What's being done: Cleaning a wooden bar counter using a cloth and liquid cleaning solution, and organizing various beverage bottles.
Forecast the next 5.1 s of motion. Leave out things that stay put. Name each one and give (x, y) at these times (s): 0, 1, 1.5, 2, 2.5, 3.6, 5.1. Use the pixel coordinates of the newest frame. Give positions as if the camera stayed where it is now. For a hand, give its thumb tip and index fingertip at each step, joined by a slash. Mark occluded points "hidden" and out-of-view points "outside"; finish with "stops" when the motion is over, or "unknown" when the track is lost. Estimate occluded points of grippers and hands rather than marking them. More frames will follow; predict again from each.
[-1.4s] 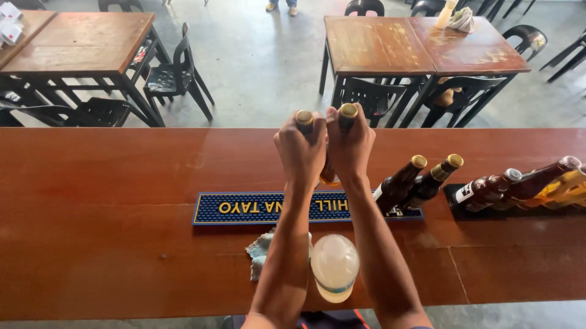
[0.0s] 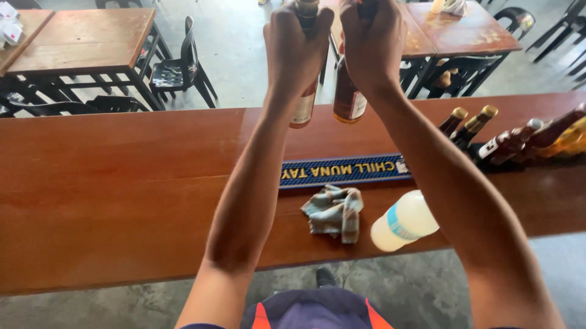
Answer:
orange drink glass bottle with white label: (303, 73) (133, 186) (36, 187) (1, 188) outside outside outside
dark bottle with red neck label: (355, 69) (186, 172) (84, 185) (39, 184) (36, 181) (22, 181) (22, 181)
left hand: (326, 8)/(318, 23) (104, 149)/(111, 163) outside outside outside outside (199, 200)/(196, 177)
right hand: (351, 3)/(355, 15) (142, 141)/(156, 150) (18, 152)/(32, 161) outside outside outside (232, 178)/(248, 167)

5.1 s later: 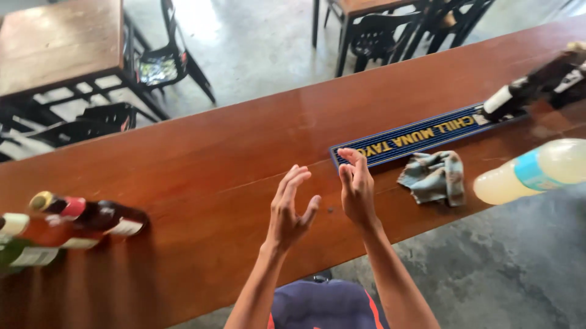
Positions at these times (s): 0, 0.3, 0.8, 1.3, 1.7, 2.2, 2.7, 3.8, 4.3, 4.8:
blue-grey striped cloth: (433, 177) (433, 177) (433, 177) (433, 177) (433, 177) (433, 177) (433, 177) (438, 191) (523, 131) (584, 107)
plastic bottle of cleaning solution with blue label: (531, 172) (531, 172) (531, 172) (531, 172) (531, 172) (531, 172) (531, 172) (563, 146) outside outside
left hand: (316, 196)/(307, 174) (345, 191)/(340, 168) (340, 189)/(329, 168) (408, 187)/(395, 161) (424, 191)/(408, 166) (513, 207)/(491, 166) (514, 205)/(483, 155) (467, 177)/(465, 172) (572, 118)/(571, 107) outside
right hand: (344, 165)/(344, 151) (375, 167)/(374, 154) (374, 165)/(370, 150) (413, 171)/(393, 154) (442, 184)/(418, 161) (499, 181)/(482, 147) outside (531, 166)/(547, 141) outside outside

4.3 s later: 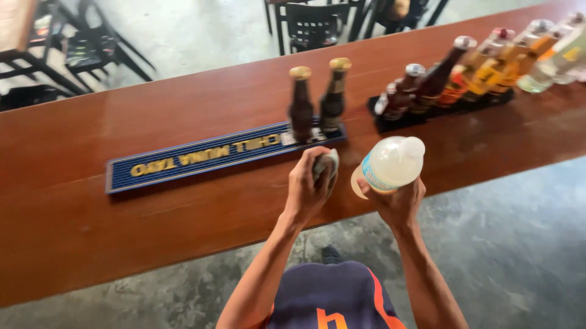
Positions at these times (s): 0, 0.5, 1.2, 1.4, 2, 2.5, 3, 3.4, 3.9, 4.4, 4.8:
brown beer bottle with gold cap: (300, 107) (300, 107) (300, 107) (300, 107) (300, 107) (312, 106) (297, 116) (246, 136) (87, 234) outside outside
black beer bottle with gold neck label: (333, 99) (333, 99) (333, 99) (333, 99) (333, 99) (345, 95) (353, 102) (297, 117) (145, 195) (37, 241) outside
blue-grey striped cloth: (325, 167) (427, 141) (416, 149) stops
plastic bottle of cleaning solution with blue label: (388, 166) (481, 148) (477, 143) stops
left hand: (329, 164)/(325, 153) (440, 143)/(445, 127) (454, 152)/(457, 122) (410, 138)/(407, 121) (338, 116)/(301, 99) (334, 116)/(309, 98) (320, 129)/(295, 113) (270, 148)/(238, 135) (118, 241)/(67, 241) outside outside
right hand: (359, 180)/(387, 158) (457, 149)/(502, 136) (467, 162)/(524, 158) (437, 168)/(467, 153) (345, 121)/(370, 88) (336, 115)/(356, 81) (340, 126)/(356, 100) (290, 143)/(298, 118) (142, 227)/(144, 200) (35, 276)/(37, 246) outside

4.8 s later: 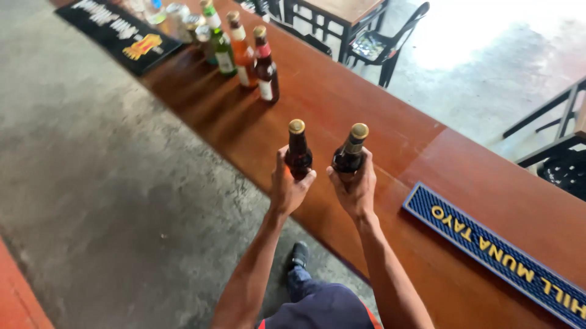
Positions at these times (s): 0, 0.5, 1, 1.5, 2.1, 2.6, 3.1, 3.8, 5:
brown beer bottle with gold cap: (298, 154) (308, 91) (309, 89) (311, 93) stops
black beer bottle with gold neck label: (349, 154) (341, 99) (343, 98) (336, 106) stops
long blue bar mat with yellow lettering: (508, 260) (508, 260) (508, 260) (508, 260) (508, 260) (508, 260) (508, 260) (564, 295) (561, 290)
left hand: (313, 170)/(294, 145) (316, 107)/(306, 85) (315, 107)/(309, 84) (311, 125)/(297, 92) (330, 150)/(338, 138) (411, 211)/(423, 196) (453, 229)/(458, 205) (457, 240)/(468, 201) (495, 201)/(501, 180)
right hand: (331, 168)/(355, 148) (327, 112)/(349, 95) (325, 108)/(351, 97) (315, 123)/(357, 112) (336, 147)/(374, 153) (431, 220)/(466, 230) (549, 313)/(583, 324) outside outside

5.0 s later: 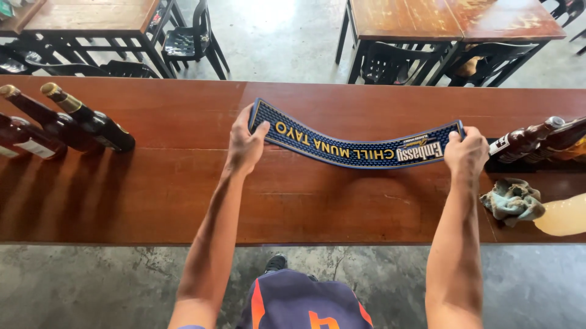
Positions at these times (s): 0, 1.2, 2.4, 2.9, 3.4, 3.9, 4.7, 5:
long blue bar mat with yellow lettering: (357, 154) (247, 165) (74, 181) (74, 184) (64, 190) (55, 191) stops
left hand: (265, 122)/(261, 102) (109, 164)/(104, 144) outside outside outside outside (182, 191)/(172, 201) (238, 187)/(233, 192)
right hand: (455, 133)/(462, 134) (346, 135)/(349, 132) (148, 156)/(157, 151) (138, 172)/(151, 169) (130, 183)/(141, 178) (108, 184)/(122, 200) (276, 196)/(283, 211) (335, 194)/(339, 206)

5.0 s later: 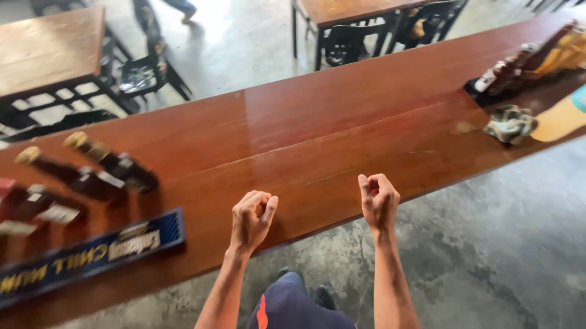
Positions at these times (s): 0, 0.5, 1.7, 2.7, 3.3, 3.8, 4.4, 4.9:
blue-grey striped cloth: (511, 124) (511, 124) (516, 121) (472, 136) (373, 200) (344, 243) (309, 264) (298, 298)
plastic bottle of cleaning solution with blue label: (562, 117) (562, 117) (562, 117) (560, 111) (457, 144) (421, 211) (417, 204) (333, 195)
left hand: (273, 197)/(268, 203) (359, 166)/(355, 169) (521, 126)/(521, 113) (467, 114)/(483, 116) (365, 196)/(376, 187) (345, 248)/(345, 231) (302, 268)/(308, 242) (314, 294)/(307, 281)
right hand: (362, 175)/(368, 185) (449, 156)/(458, 155) (574, 120)/(585, 122) (530, 115)/(568, 97) (449, 159)/(468, 131) (424, 202)/(414, 203) (432, 180)/(402, 192) (336, 184)/(325, 188)

